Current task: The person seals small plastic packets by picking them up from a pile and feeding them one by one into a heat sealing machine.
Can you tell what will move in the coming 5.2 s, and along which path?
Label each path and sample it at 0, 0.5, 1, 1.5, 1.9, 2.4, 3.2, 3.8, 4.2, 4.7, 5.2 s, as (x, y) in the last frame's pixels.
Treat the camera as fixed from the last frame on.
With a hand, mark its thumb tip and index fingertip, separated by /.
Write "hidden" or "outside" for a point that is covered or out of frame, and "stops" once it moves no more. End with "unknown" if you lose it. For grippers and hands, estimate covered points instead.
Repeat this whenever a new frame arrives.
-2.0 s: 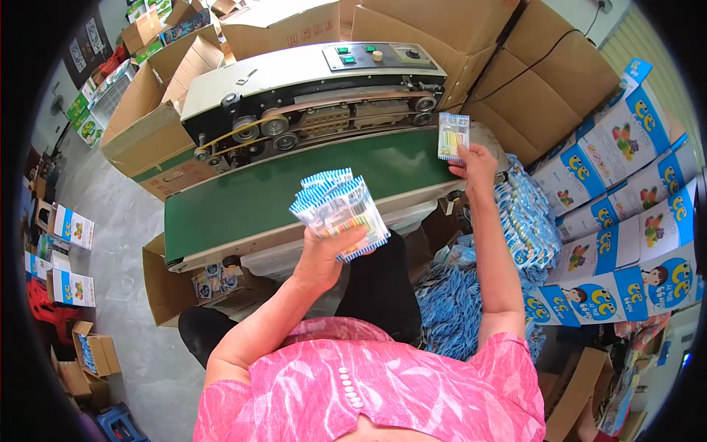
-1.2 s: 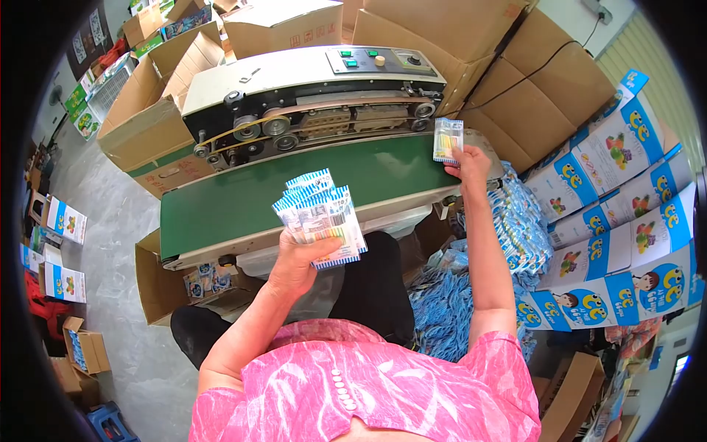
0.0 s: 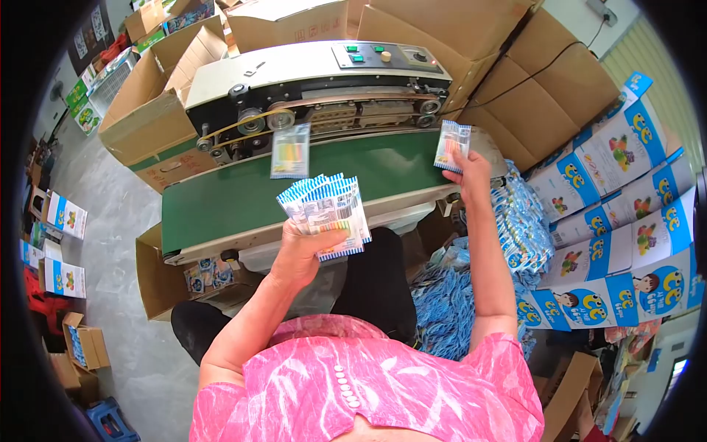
bunch of blue-striped plastic packets: (326, 213) (318, 212) (295, 208) (241, 238) (236, 239) (304, 239) (344, 205) (339, 204) (331, 188) (344, 203) (344, 208)
small packet of red sticks with blue cartoon front: (453, 146) (405, 137) (329, 144) (255, 184) (278, 216) (458, 141) (376, 135) (376, 135) (376, 135) hidden hidden
small packet of orange sticks: hidden hidden hidden hidden hidden hidden (396, 175) (428, 132) (373, 139) stops
left hand: (343, 235)/(338, 207) (335, 237)/(332, 206) (313, 230)/(308, 201) (253, 258)/(251, 221) (245, 266)/(249, 224) (316, 264)/(319, 231) (361, 223)/(359, 197) (354, 221)/(352, 198) (355, 198)/(348, 177) (364, 220)/(357, 196) (361, 223)/(356, 201)
right hand: (452, 146)/(447, 147) (422, 139)/(423, 140) (349, 145)/(359, 154) (275, 205)/(275, 194) (277, 224)/(278, 212) (461, 148)/(457, 148) (404, 186)/(393, 182) (435, 135)/(435, 139) (371, 203)/(371, 197) (384, 201)/(380, 202) (455, 136)/(450, 140)

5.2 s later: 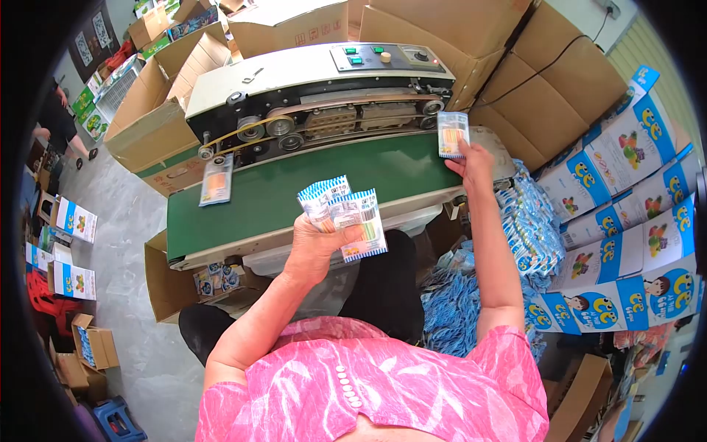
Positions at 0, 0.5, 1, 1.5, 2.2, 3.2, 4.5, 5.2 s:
bunch of blue-striped plastic packets: (342, 215) (331, 204) (298, 216) (297, 220) hidden (313, 198) hidden hidden
small packet of orange and yellow sticks: (453, 135) (395, 138) (313, 151) (444, 144) (455, 136) (340, 144) hidden hidden
small packet of rainbow sticks: hidden hidden hidden hidden hidden (370, 184) (324, 147) (324, 147)
small packet of orange sticks: hidden hidden hidden hidden hidden hidden (453, 134) (363, 140)
small packet of orange and green sticks: hidden hidden hidden hidden hidden hidden (336, 202) (406, 167)
left hand: (359, 230)/(354, 208) (349, 216)/(341, 195) (314, 223)/(304, 203) (308, 227)/(300, 209) unknown
right hand: (459, 137)/(454, 141) (388, 187)/(388, 183) (324, 156)/(339, 152) (452, 151)/(452, 154) (458, 138)/(463, 144) (378, 197)/(378, 190) (455, 136)/(450, 138) (409, 180)/(403, 177)

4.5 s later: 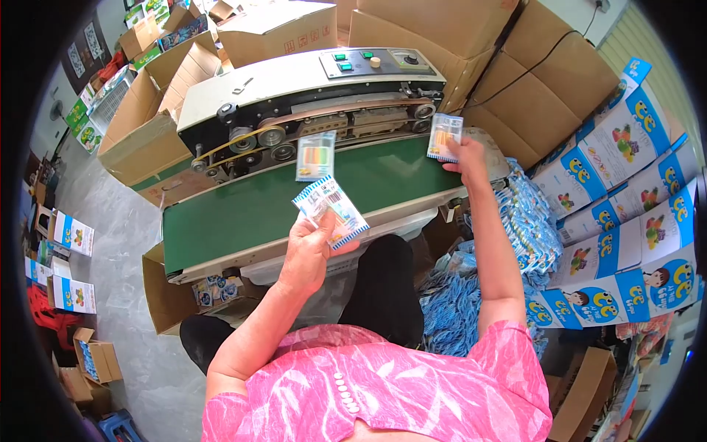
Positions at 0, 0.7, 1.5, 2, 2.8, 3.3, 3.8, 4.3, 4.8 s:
small packet of orange sticks: (445, 137) (354, 148) (354, 148) (354, 148) hidden hidden hidden hidden hidden
small packet of orange and green sticks: (330, 212) (399, 173) (388, 153) (388, 153) (388, 153) hidden hidden hidden hidden
bunch of blue-striped plastic packets: hidden hidden hidden (459, 261) (477, 246) (420, 264) (349, 232) (346, 220) (339, 223)
small packet of green and red sticks: hidden hidden hidden hidden hidden hidden (369, 203) (391, 189) (416, 191)
left hand: (331, 212)/(337, 205) (345, 219)/(347, 205) (341, 262)/(342, 247) (366, 276)/(367, 265) (390, 281)/(390, 267) (429, 284)/(427, 246) (359, 258)/(363, 227) (357, 250)/(357, 217) (353, 249)/(352, 215)
right hand: (447, 139)/(443, 141) (402, 186)/(397, 183) (475, 202)/(474, 201) (473, 266)/(468, 244) (486, 249)/(482, 235) (429, 252)/(415, 232) (392, 226)/(380, 221) (401, 201)/(392, 200) (430, 192)/(423, 189)

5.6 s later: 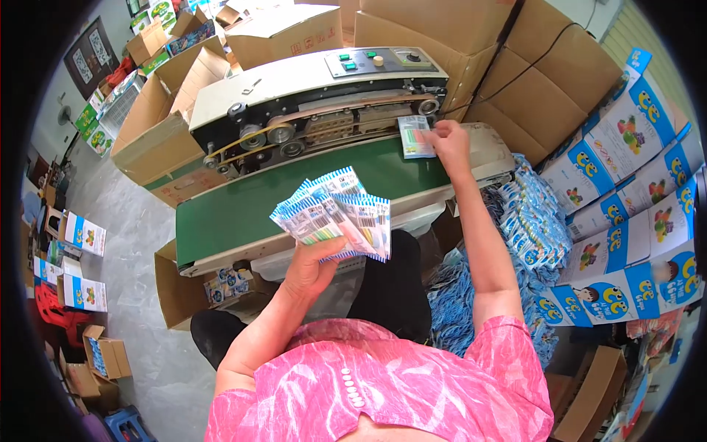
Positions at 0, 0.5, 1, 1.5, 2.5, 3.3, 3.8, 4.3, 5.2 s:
bunch of blue-striped plastic packets: (334, 217) (325, 199) (329, 196) (327, 192) (317, 199) (323, 195) (322, 187) (319, 191) (318, 201)
small packet of green and red sticks: (416, 137) (339, 143) (339, 143) (339, 143) hidden hidden hidden hidden hidden
small packet of red-orange sticks: hidden hidden hidden (381, 177) (400, 137) (400, 137) (400, 137) hidden hidden
small packet of orange-red sticks: hidden hidden hidden hidden (352, 200) (371, 193) (397, 190) (432, 132) (296, 155)
small packet of red sticks: hidden hidden hidden hidden hidden (339, 167) (353, 163) (350, 175) (455, 132)
left hand: (340, 239)/(342, 210) (337, 221)/(332, 198) (343, 218)/(335, 192) (347, 214)/(334, 190) (337, 219)/(323, 194) (342, 211)/(326, 184) (344, 209)/(330, 184) (334, 214)/(320, 186) (341, 217)/(327, 192)
right hand: (423, 132)/(427, 132) (384, 196)/(377, 196) (391, 204)/(388, 198) (388, 191)/(392, 189) (410, 152)/(412, 149) (379, 207)/(376, 199) (409, 191)/(406, 182) (438, 130)/(437, 131) (457, 136)/(453, 140)

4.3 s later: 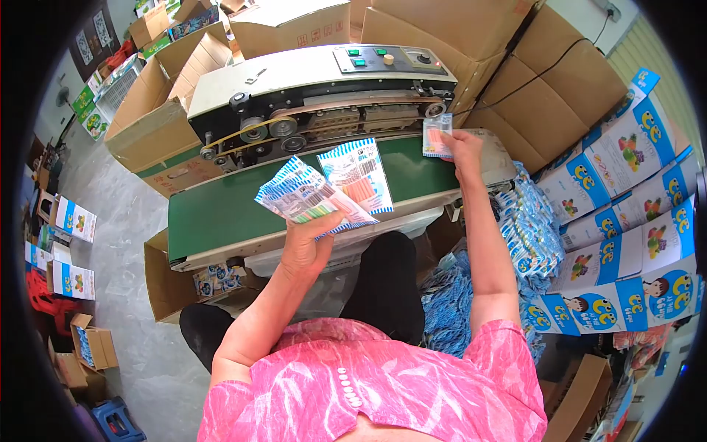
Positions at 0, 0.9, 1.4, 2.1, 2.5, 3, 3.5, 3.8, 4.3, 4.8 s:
bunch of blue-striped plastic packets: (323, 191) (321, 201) (318, 195) (327, 198) (330, 196) (331, 203) (330, 198) (329, 200) (329, 196) (323, 199)
small packet of orange-red sticks: (437, 136) (302, 151) (302, 151) hidden hidden hidden hidden hidden hidden hidden
small packet of red sticks: (357, 177) (461, 138) (390, 140) (390, 140) (390, 140) hidden hidden hidden hidden hidden
small packet of red sticks: hidden hidden (355, 198) (444, 132) (389, 141) (389, 141) (389, 141) (389, 141) hidden hidden
small packet of red and yellow sticks: hidden hidden hidden hidden (363, 195) (453, 134) (384, 142) stops
small packet of yellow sticks: hidden hidden hidden hidden hidden hidden (363, 194) (456, 146) (413, 139) (413, 139)
small packet of multicolored sticks: hidden hidden hidden hidden hidden hidden hidden hidden (362, 193) (460, 141)
left hand: (338, 216)/(325, 186) (345, 219)/(331, 193) (345, 212)/(332, 185) (354, 220)/(345, 195) (352, 217)/(343, 191) (358, 220)/(347, 194) (355, 217)/(344, 191) (356, 217)/(346, 192) (353, 216)/(342, 189) (350, 217)/(341, 195)
right hand: (443, 134)/(442, 135) (463, 142)/(458, 145) (382, 199)/(377, 190) (452, 138)/(449, 139) (386, 197)/(378, 192) (455, 141)/(451, 143) (381, 204)/(372, 197) (455, 158)/(451, 155) (431, 148)/(433, 142) (458, 148)/(453, 146)

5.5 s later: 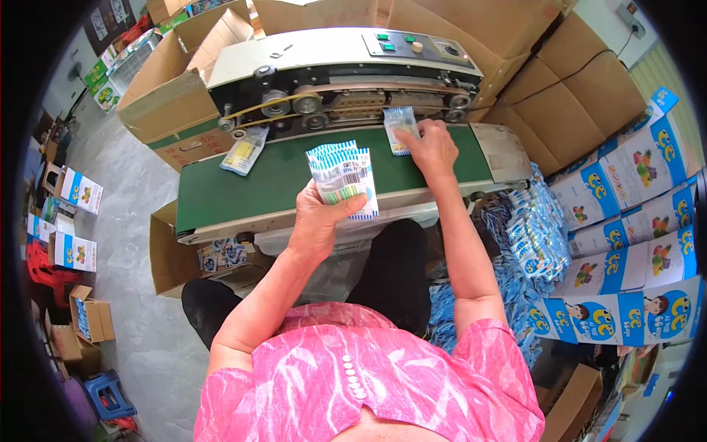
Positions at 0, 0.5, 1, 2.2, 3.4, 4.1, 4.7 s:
bunch of blue-striped plastic packets: (342, 180) (340, 217) (304, 257) (213, 296) (306, 243) (307, 216) (325, 223)
small packet of multicolored sticks: (401, 130) (352, 165) (303, 224) (207, 259) (432, 124) (310, 138) (310, 138)
small packet of yellow and orange sticks: hidden hidden hidden hidden hidden (344, 185) (466, 124)
left hand: (363, 200)/(351, 176) (342, 239)/(342, 202) (311, 271)/(312, 245) (235, 296)/(218, 273) (322, 265)/(313, 238) (323, 224)/(321, 205) (340, 237)/(337, 215)
right hand: (403, 138)/(424, 131) (359, 180)/(369, 169) (311, 228)/(314, 213) (232, 275)/(220, 251) (436, 126)/(434, 127) (354, 209)/(345, 208) (472, 129)/(466, 132)

